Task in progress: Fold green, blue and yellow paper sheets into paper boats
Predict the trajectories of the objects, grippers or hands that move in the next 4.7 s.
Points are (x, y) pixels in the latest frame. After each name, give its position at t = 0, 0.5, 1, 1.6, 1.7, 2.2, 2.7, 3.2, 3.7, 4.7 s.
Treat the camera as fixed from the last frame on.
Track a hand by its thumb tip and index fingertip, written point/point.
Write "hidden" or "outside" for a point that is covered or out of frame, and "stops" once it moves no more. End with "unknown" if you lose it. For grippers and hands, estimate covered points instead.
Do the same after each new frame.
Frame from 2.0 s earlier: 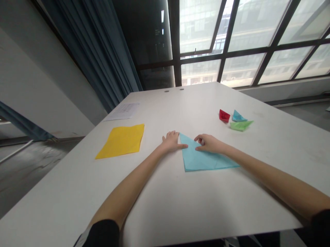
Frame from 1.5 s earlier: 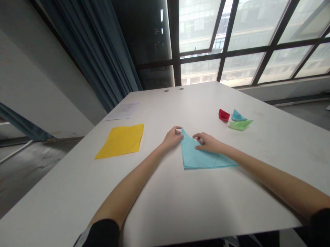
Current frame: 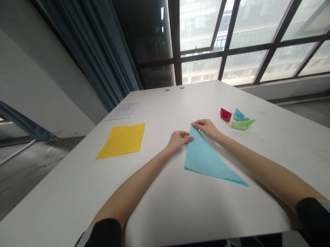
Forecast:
light blue paper sheet: (206, 161) (205, 157) (205, 157) (205, 156) (204, 152) (205, 142) (206, 140) (194, 127) (187, 127) (185, 139)
left hand: (194, 139)/(191, 137) (194, 140)/(193, 139) (194, 140)/(193, 139) (194, 139)/(193, 139) (193, 137)/(191, 136) (193, 139)/(192, 137) (192, 139)/(191, 137) (184, 130)/(181, 130) (180, 131)/(177, 129) (178, 144)/(181, 140)
right hand: (192, 124)/(191, 126) (193, 123)/(194, 127) (195, 120)/(194, 121) (195, 120)/(194, 122) (192, 125)/(191, 127) (199, 120)/(199, 121) (201, 118)/(202, 120) (196, 133)/(195, 131) (198, 136)/(197, 128) (188, 146)/(183, 136)

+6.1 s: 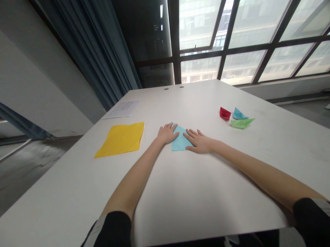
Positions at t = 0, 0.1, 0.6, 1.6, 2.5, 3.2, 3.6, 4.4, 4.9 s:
light blue paper sheet: (182, 140) (182, 140) (183, 140) (190, 136) (193, 134) stops
left hand: (179, 132)/(177, 125) (179, 133)/(177, 124) (178, 132)/(172, 123) (184, 145)/(181, 131) (193, 141)/(193, 140) (193, 143)/(194, 142) (193, 141)/(194, 141) (196, 149)/(193, 151) (196, 148)/(193, 150)
right hand: (186, 149)/(184, 134) (186, 150)/(184, 134) (197, 153)/(191, 137) (199, 147)/(194, 143) (199, 140)/(198, 139) (199, 140)/(199, 140) (200, 141)/(199, 140) (196, 124)/(188, 132) (187, 124)/(180, 133)

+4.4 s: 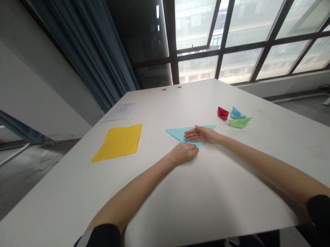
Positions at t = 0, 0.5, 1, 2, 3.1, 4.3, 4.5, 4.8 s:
left hand: (195, 151)/(192, 153) (194, 150)/(192, 152) (195, 151)/(193, 152) (193, 151)/(192, 153) (186, 142)/(181, 131) (179, 139)/(173, 129) (180, 140)/(173, 129) (177, 134)/(167, 123)
right hand: (194, 126)/(186, 134) (185, 125)/(178, 135) (187, 118)/(181, 126) (206, 109)/(200, 116) (194, 148)/(189, 133) (193, 148)/(188, 140) (196, 143)/(191, 139) (196, 131)/(198, 132)

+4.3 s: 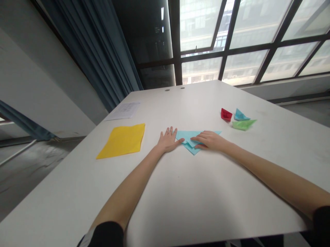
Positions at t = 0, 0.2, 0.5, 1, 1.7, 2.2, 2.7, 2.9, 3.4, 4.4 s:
light blue paper sheet: (192, 141) (192, 141) (193, 138) (199, 139) (196, 132) (193, 131) (194, 135) (194, 136) (192, 137) (194, 140)
left hand: (182, 139)/(176, 129) (183, 140)/(177, 129) (180, 134)/(171, 123) (180, 138)/(171, 123) (183, 133)/(184, 129) (180, 130)/(180, 127) (182, 132)/(181, 127) (182, 133)/(181, 128) (180, 132)/(179, 127) (185, 136)/(187, 134)
right hand: (197, 148)/(192, 140) (199, 144)/(195, 139) (200, 132)/(201, 132) (208, 128)/(209, 127) (211, 124)/(214, 116) (210, 126)/(208, 120) (206, 129)/(204, 126) (206, 130)/(204, 127) (205, 132)/(203, 129) (202, 136)/(200, 136)

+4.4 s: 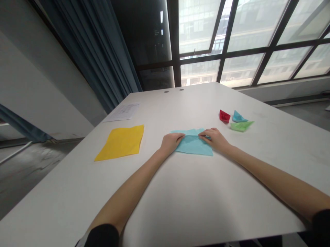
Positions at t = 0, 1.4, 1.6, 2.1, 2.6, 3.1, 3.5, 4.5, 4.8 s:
light blue paper sheet: (193, 142) (193, 133) (192, 134) (191, 137) (189, 138) (191, 140) (191, 138) (190, 142) (191, 143)
left hand: (184, 138)/(186, 136) (181, 131)/(180, 131) (183, 135)/(181, 132) (177, 132)/(177, 129) (176, 134)/(176, 131) (180, 137)/(181, 133) (176, 130)/(177, 130) (181, 135)/(184, 136) (183, 135)/(186, 135)
right hand: (200, 138)/(198, 137) (208, 127)/(207, 123) (207, 127)/(209, 118) (207, 130)/(206, 127) (207, 131)/(205, 126) (206, 130)/(204, 127) (205, 129)/(203, 126) (199, 134)/(197, 133) (198, 133)/(196, 134)

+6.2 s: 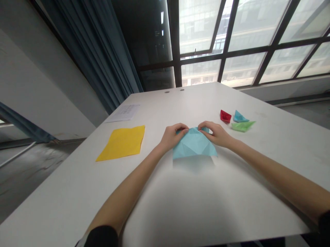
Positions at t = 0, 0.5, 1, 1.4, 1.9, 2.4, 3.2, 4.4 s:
light blue paper sheet: (194, 143) (195, 140) (194, 145) (195, 143) (191, 137) (195, 136) (199, 134) (196, 137)
left hand: (188, 131)/(189, 131) (187, 131)/(187, 131) (189, 134)/(190, 134) (188, 133)/(189, 133) (184, 130)/(185, 129) (182, 130)/(184, 129) (179, 127)/(177, 126) (183, 130)/(182, 126)
right hand: (201, 132)/(199, 132) (202, 132)/(200, 130) (199, 133)/(199, 128) (203, 131)/(200, 130) (203, 125)/(202, 125) (204, 129)/(200, 126) (212, 121)/(206, 118) (204, 130)/(202, 126)

